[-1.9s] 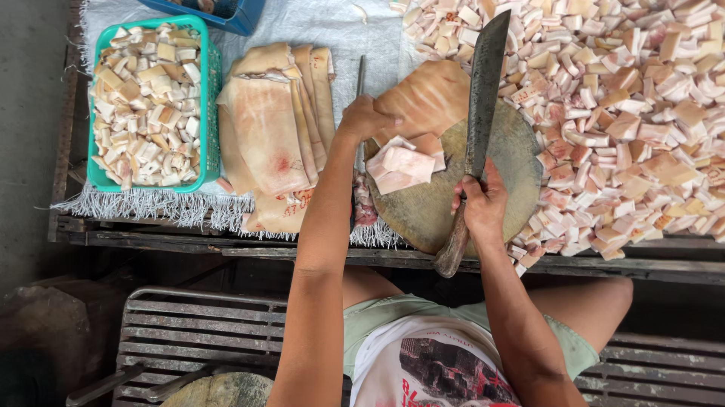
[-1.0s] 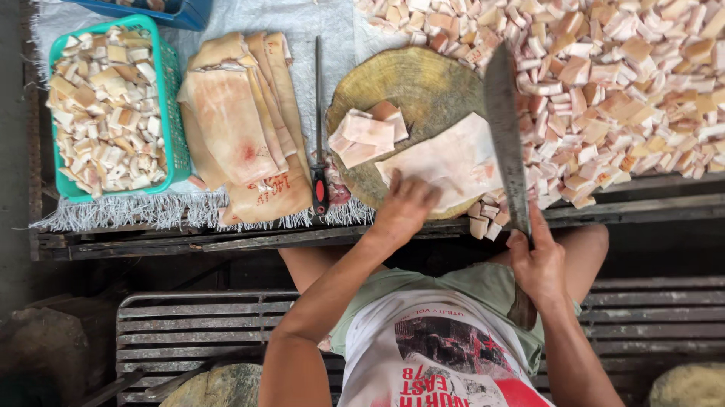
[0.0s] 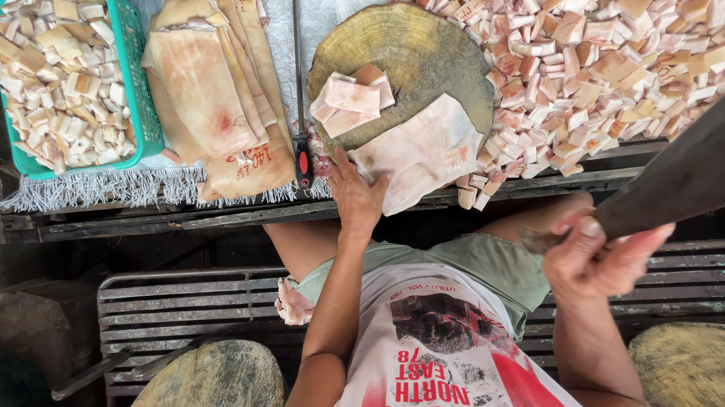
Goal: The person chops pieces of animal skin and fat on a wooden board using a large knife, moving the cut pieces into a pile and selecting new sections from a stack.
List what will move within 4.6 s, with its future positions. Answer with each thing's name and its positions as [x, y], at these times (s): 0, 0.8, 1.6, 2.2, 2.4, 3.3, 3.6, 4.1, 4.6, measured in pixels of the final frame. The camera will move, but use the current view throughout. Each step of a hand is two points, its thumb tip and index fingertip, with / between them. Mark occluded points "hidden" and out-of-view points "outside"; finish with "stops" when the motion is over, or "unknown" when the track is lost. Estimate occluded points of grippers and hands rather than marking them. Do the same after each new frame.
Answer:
large machete knife: [668, 187] [479, 116] [491, 147] [465, 133] [471, 124] [476, 121] [455, 142] [454, 144] [475, 121]
slab of pork skin: [417, 153] [409, 160] [398, 159] [426, 141] [425, 142] [438, 143] [431, 149] [428, 151] [438, 144]
left hand: [389, 179]/[339, 151] [371, 167]/[364, 175] [382, 170]/[364, 148] [406, 139]/[397, 116] [406, 139]/[397, 117] [424, 139]/[412, 116] [405, 141]/[394, 130] [403, 144]/[396, 133] [418, 137]/[402, 124]
right hand: [579, 225]/[636, 214] [499, 190]/[507, 154] [518, 227]/[525, 191] [493, 211]/[498, 173] [501, 205]/[509, 168] [496, 213]/[505, 179] [486, 217]/[488, 180] [485, 226]/[487, 190] [495, 211]/[506, 174]

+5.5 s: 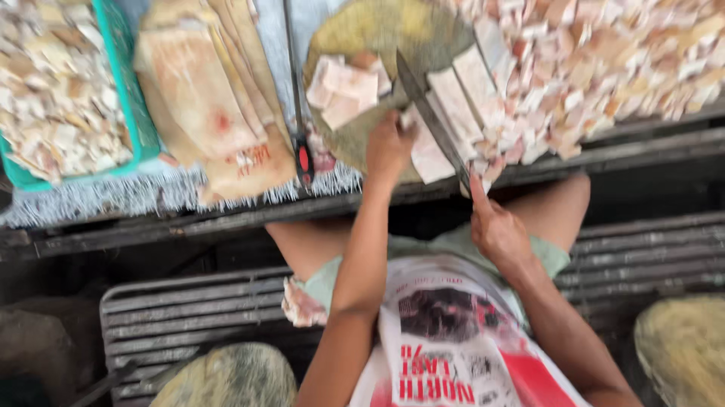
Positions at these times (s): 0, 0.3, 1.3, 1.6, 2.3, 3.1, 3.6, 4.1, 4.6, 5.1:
large machete knife: [439, 136] [456, 137] [501, 135] [484, 163] [445, 123] [526, 122] [551, 123] [528, 132] [544, 99] [538, 106]
bunch of pork skin strips: [464, 96] [464, 96] [456, 104] [445, 105] [354, 47] [374, 51] [342, 60] stops
tapered pork skin strip: [494, 51] [494, 51] [494, 51] [494, 51] [494, 51] [494, 51] [527, 43] [512, 107] [486, 126] [484, 132]
left hand: [419, 127]/[407, 127] [429, 131]/[426, 126] [469, 104]/[413, 76] [455, 105]/[404, 81] [368, 61]/[342, 27] [384, 59]/[369, 30] [498, 102]/[471, 72] [437, 135]/[448, 123] [407, 152]/[413, 133] [414, 150]/[423, 138]
right hand: [478, 218]/[477, 178] [474, 194]/[478, 157] [532, 220]/[536, 186] [506, 225]/[511, 191] [464, 189]/[471, 154] [521, 196]/[543, 159] [534, 194]/[563, 158] [524, 198]/[547, 164] [536, 208]/[561, 182] [535, 211]/[558, 184]

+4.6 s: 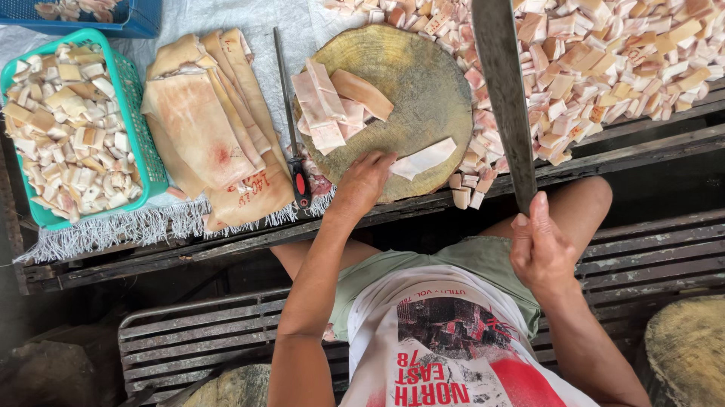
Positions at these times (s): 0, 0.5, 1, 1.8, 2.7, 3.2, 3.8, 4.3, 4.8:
large machete knife: [510, 113] [506, 120] [505, 118] [459, 146] [439, 179] [471, 150] [475, 148] [484, 150] [485, 145]
tan pork skin strip: [362, 94] [362, 94] [362, 94] [362, 94] [362, 94] [362, 72] [366, 60] [384, 71] [437, 158]
left hand: [389, 174]/[393, 156] [395, 172]/[403, 159] [401, 170]/[407, 159] [410, 161]/[411, 155] [366, 120]/[353, 106] [381, 65]/[350, 79] [411, 49]/[353, 56] [378, 66]/[379, 53] [428, 171]/[427, 152]
right hand: [518, 220]/[536, 193] [518, 222]/[535, 194] [519, 223]/[534, 194] [497, 229]/[498, 199] [494, 251]/[489, 216] [504, 229]/[509, 198] [499, 220]/[507, 188] [503, 221]/[512, 190] [505, 223]/[518, 189]

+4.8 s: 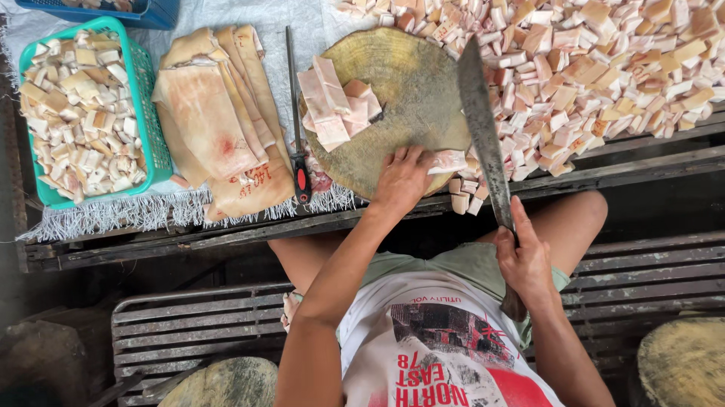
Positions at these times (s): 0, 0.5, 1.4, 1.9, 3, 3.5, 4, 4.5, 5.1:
large machete knife: [488, 153] [540, 113] [462, 153] [458, 144] [472, 137] [451, 158] [463, 154] [476, 145] [526, 106]
tan pork skin strip: [439, 162] [434, 159] [421, 172] [424, 169] [424, 169] [422, 173] hidden hidden hidden
pale pork skin strip: hidden hidden hidden hidden hidden hidden [326, 85] [395, 113] [427, 171]
left hand: [430, 175]/[430, 156] [421, 184]/[419, 164] [402, 199]/[401, 179] [410, 192]/[409, 172] [420, 187]/[414, 172] [413, 187]/[409, 174] [348, 109]/[323, 81] [379, 129]/[380, 110] [404, 199]/[397, 169]
right hand: [504, 231]/[518, 198] [534, 232]/[559, 206] [504, 231]/[504, 199] [502, 235]/[501, 199] [504, 241]/[513, 209] [489, 242]/[491, 209] [498, 225]/[498, 193] [505, 221]/[510, 187] [527, 233]/[546, 208]

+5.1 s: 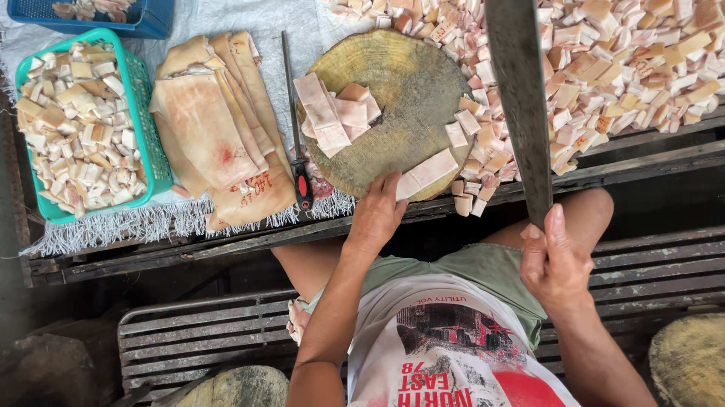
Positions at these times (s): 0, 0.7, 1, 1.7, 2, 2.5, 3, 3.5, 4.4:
large machete knife: [523, 107] [444, 159] [510, 118] [430, 164] [499, 121] [454, 160] [475, 136] [476, 140] [460, 157]
pale pork skin strip: [316, 103] [316, 103] [316, 103] [316, 103] [316, 103] [316, 103] [309, 107] [395, 131] [422, 180]
left hand: [404, 203]/[396, 174] [409, 196]/[401, 170] [412, 192]/[404, 167] [416, 188]/[406, 163] [420, 189]/[407, 164] [405, 179]/[395, 165] [329, 126]/[312, 111] [377, 168]/[379, 148] [390, 202]/[404, 192]
right hand: [528, 235]/[546, 209] [494, 238]/[492, 204] [518, 237]/[537, 210] [481, 247]/[475, 212] [516, 247]/[530, 221] [496, 251]/[503, 213] [505, 207]/[510, 174] [506, 208]/[513, 175] [506, 244]/[502, 209]

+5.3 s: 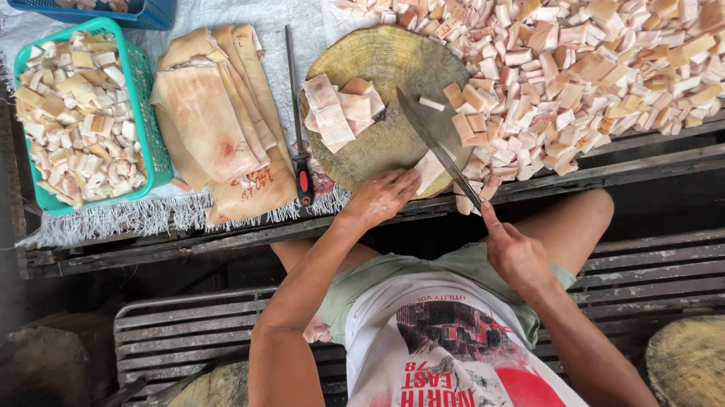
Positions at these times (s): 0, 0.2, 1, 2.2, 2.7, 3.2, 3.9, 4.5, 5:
large machete knife: [443, 157] [479, 138] [435, 168] [469, 148] [468, 150] [498, 147] [448, 155] [449, 161] [442, 164]
pale pork skin strip: [327, 110] [327, 110] [327, 110] [322, 106] [320, 101] [428, 159] [418, 170] stops
left hand: [404, 195]/[415, 181] [405, 193]/[416, 179] [407, 188]/[416, 176] [337, 134]/[330, 126] [328, 123]/[325, 108] [400, 189]/[410, 169] [380, 199]/[395, 184] [390, 195]/[403, 181] [395, 194]/[409, 180]
right hand: [493, 240]/[486, 206] [517, 233]/[526, 200] [491, 251]/[485, 217] [504, 219]/[505, 188] [504, 216]/[505, 186] [515, 227]/[531, 192] [491, 241]/[488, 204] stops

